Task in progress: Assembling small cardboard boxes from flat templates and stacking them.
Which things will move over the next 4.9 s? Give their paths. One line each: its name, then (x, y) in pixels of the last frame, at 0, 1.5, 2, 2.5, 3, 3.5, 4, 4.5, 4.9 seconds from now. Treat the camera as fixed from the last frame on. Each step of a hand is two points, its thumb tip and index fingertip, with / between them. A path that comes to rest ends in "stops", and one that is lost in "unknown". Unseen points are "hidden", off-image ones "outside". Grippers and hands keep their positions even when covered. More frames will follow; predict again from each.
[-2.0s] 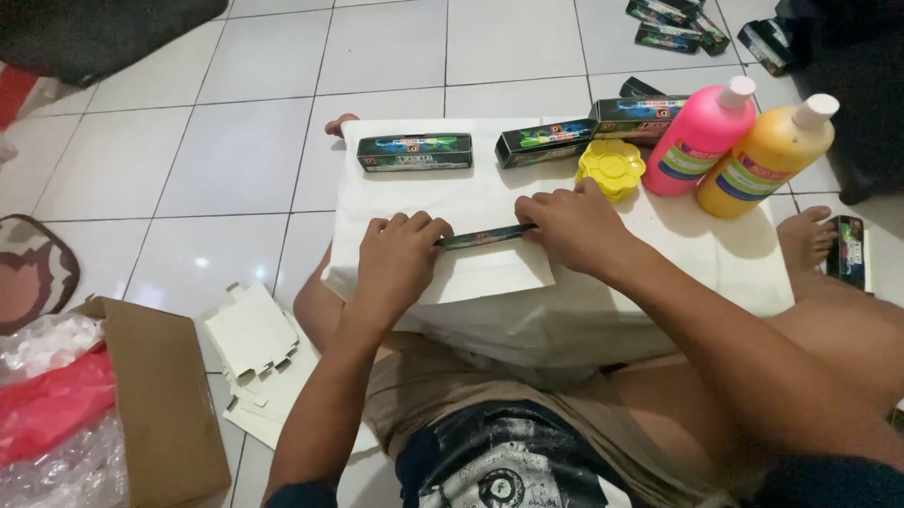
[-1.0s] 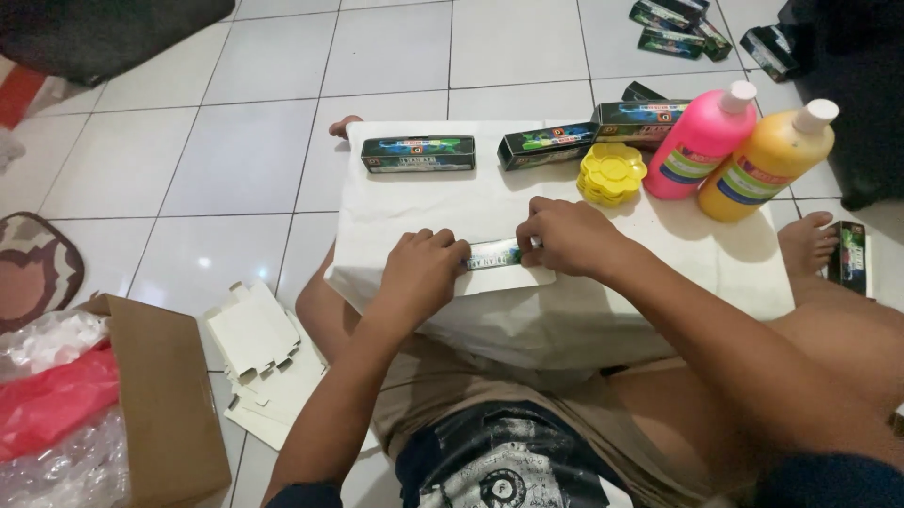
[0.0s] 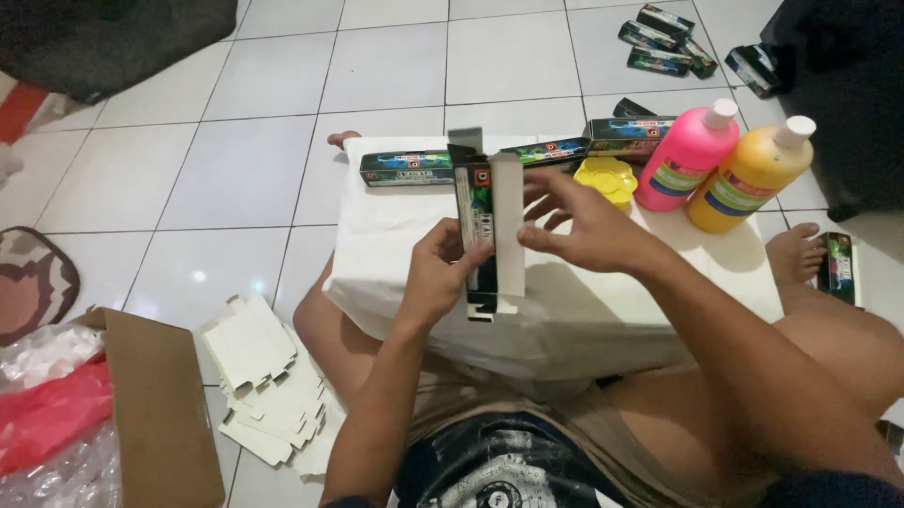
black printed cardboard box template with white inside: (487, 226) (514, 257) (513, 273) (517, 297) (516, 308) (515, 308) (487, 331) (498, 313) (521, 281)
left hand: (496, 245)/(480, 241) (471, 227)/(465, 195) (468, 232)/(468, 202) (477, 238)/(483, 234) (494, 248)/(496, 229) (491, 238)/(495, 235) (475, 257)/(476, 254) (480, 240)/(485, 237) (494, 232)/(496, 212)
right hand: (516, 241)/(517, 179) (529, 237)/(536, 230) (539, 248)/(552, 224) (549, 242)/(558, 215) (538, 252)/(541, 240) (536, 252)/(535, 242) (519, 278)/(518, 268) (522, 253)/(525, 242) (547, 221)/(556, 212)

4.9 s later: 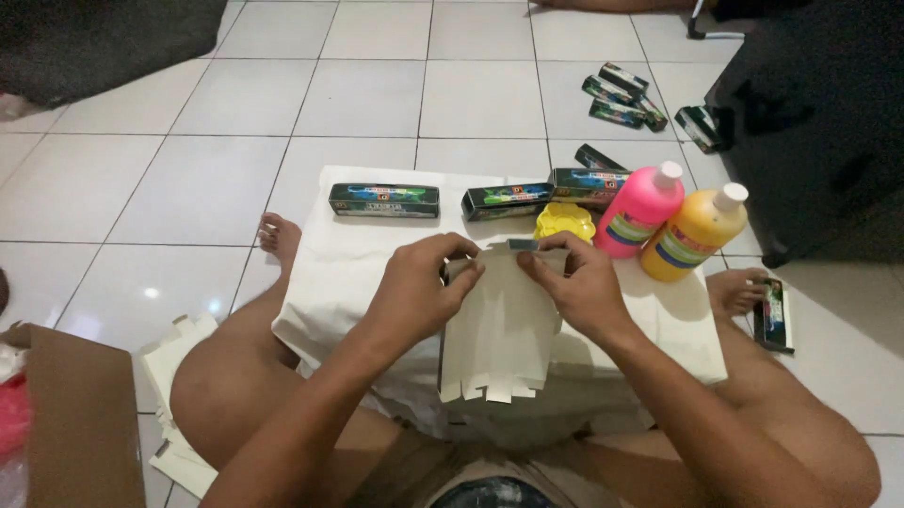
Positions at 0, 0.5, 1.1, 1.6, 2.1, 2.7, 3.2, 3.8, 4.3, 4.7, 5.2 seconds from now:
black printed cardboard box template with white inside: (499, 320) (498, 302) (505, 304) (505, 306) (509, 302) (505, 302) (497, 302) (503, 304) (496, 305) (493, 301) (501, 319)
left hand: (472, 273)/(474, 254) (468, 245)/(464, 235) (484, 242)/(482, 238) (496, 259)/(498, 249) (497, 249)/(497, 248) (494, 245)/(496, 238) (497, 247)/(496, 239) (500, 250)/(497, 246) (505, 255)/(502, 251) (504, 260)/(502, 256) (508, 266)/(510, 255)
right hand: (523, 262)/(532, 253) (538, 249)/(544, 238) (535, 246)/(543, 236) (532, 249)/(544, 243) (534, 238)/(557, 227) (532, 244)/(537, 236) (517, 262)/(529, 235) (524, 254)/(532, 242) (508, 261)/(516, 242) (524, 261)/(533, 220) (541, 251)/(525, 242)

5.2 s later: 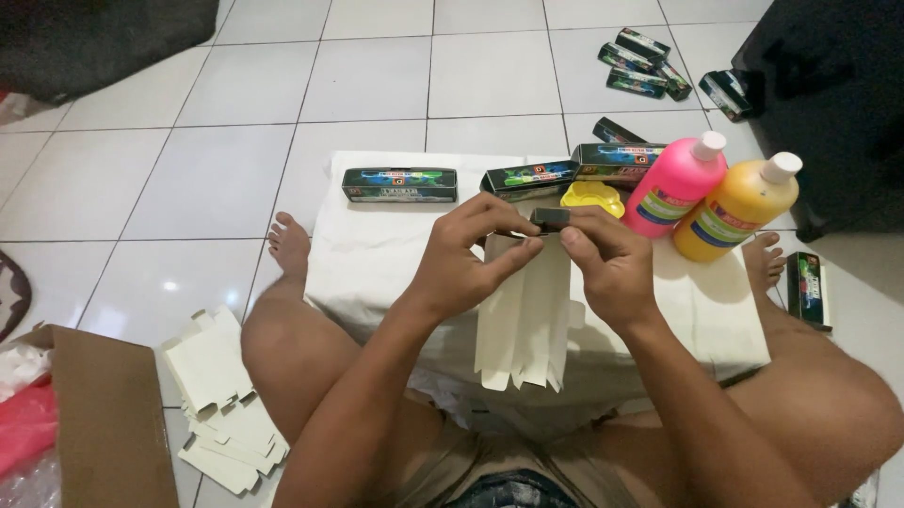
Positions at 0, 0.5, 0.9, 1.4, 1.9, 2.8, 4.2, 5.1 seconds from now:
black printed cardboard box template with white inside: (524, 301) (520, 304) (541, 314) (515, 309) (523, 305) (485, 257) (483, 187) (557, 275)
left hand: (535, 244)/(537, 233) (523, 224)/(515, 202) (517, 213)/(543, 238) (520, 206)/(550, 244) (518, 222)/(530, 178) (536, 246)/(535, 222) (442, 193)/(451, 182) (548, 247)/(543, 188)
right hand: (568, 229)/(550, 219) (578, 221)/(580, 202) (570, 222)/(571, 203) (565, 233)/(564, 221) (573, 234)/(582, 254) (562, 246)/(546, 271) (561, 241)/(583, 284) (558, 249)/(567, 209)

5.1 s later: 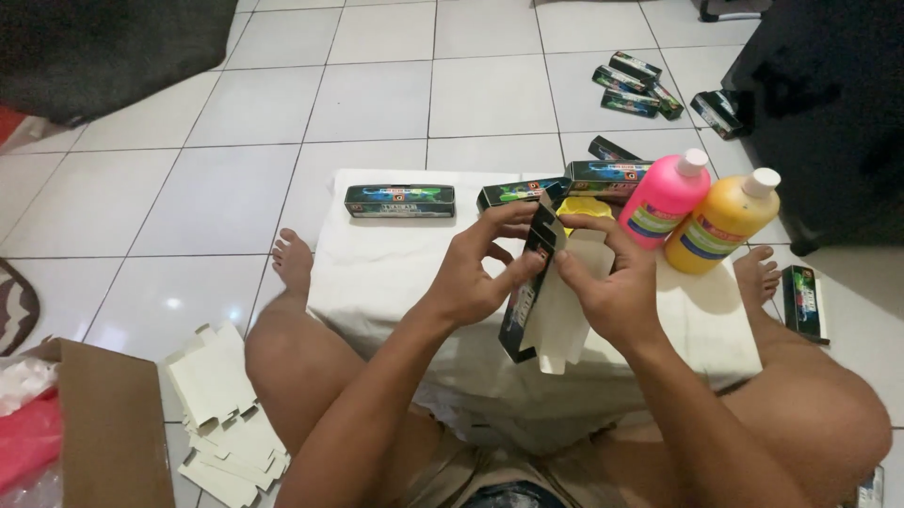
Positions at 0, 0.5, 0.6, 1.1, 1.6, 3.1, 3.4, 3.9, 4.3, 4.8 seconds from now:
black printed cardboard box template with white inside: (551, 286) (553, 284) (551, 285) (544, 287) (545, 289) (499, 316) (499, 320) (506, 316) (502, 320) (496, 327)
left hand: (542, 259)/(536, 203) (550, 266)/(544, 208) (547, 263)/(540, 206) (541, 264)/(537, 210) (547, 272)/(549, 227) (532, 277)/(551, 229) (533, 282)/(551, 233) (540, 283)/(551, 237) (542, 282)/(545, 236) (541, 282)/(545, 248)
right hand: (552, 261)/(560, 223) (574, 238)/(578, 227) (564, 241)/(571, 231) (560, 244)/(567, 233) (564, 251)/(584, 216) (593, 241)/(578, 230) (583, 237)/(578, 214) (596, 236)/(592, 218) (566, 262)/(580, 234) (561, 265)/(569, 287)

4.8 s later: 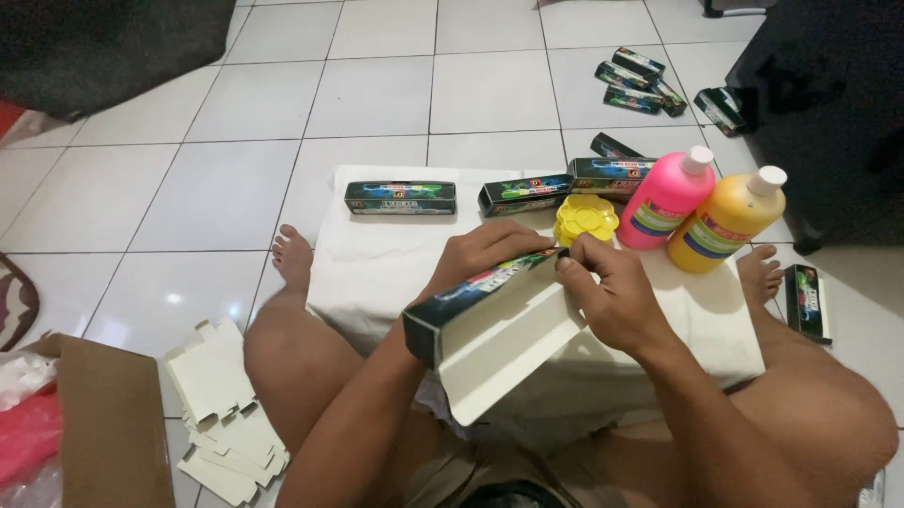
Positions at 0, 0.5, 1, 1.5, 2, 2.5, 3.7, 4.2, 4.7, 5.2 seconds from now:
black printed cardboard box template with white inside: (497, 325) (495, 326) (495, 332) (517, 261) (540, 252) (567, 289) (513, 301) (513, 295) (494, 253) (499, 271)
left hand: (543, 279)/(548, 245) (543, 290)/(551, 256) (541, 288)/(548, 249) (517, 265)/(515, 236) (537, 256)/(528, 262) (550, 282)/(558, 249) (529, 253)/(529, 232) (540, 269)/(545, 227) (532, 272)/(537, 233) (513, 247)/(522, 211)
right hand: (564, 263)/(571, 285) (565, 257)/(576, 288) (559, 265)/(571, 279) (584, 249)/(598, 280) (589, 241)/(595, 224) (589, 238)/(609, 196) (565, 237)/(563, 223) (570, 246)/(569, 243) (560, 251)/(562, 274) (559, 251)/(555, 277)

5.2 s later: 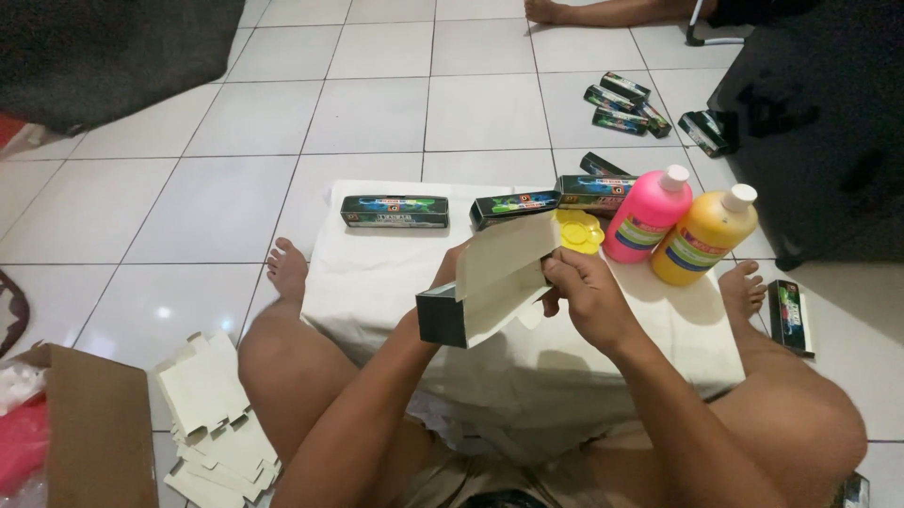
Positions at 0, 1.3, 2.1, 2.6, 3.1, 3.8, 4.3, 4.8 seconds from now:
black printed cardboard box template with white inside: (492, 279) (507, 201) (522, 212) (532, 209) (527, 220) (510, 234) (524, 216) (527, 216)
left hand: (505, 256)/(514, 222) (487, 239)/(410, 169) (430, 204)/(437, 183) (446, 203)/(449, 195) (448, 206)/(444, 180) (441, 209)/(435, 193) (434, 198)/(445, 175) (441, 207)/(448, 179)
right hand: (549, 261)/(545, 285) (560, 244)/(555, 268) (589, 233)/(586, 218) (605, 217)/(621, 207) (609, 219)/(616, 195) (568, 237)/(574, 215) (597, 214)/(606, 198) (620, 214)/(610, 195)

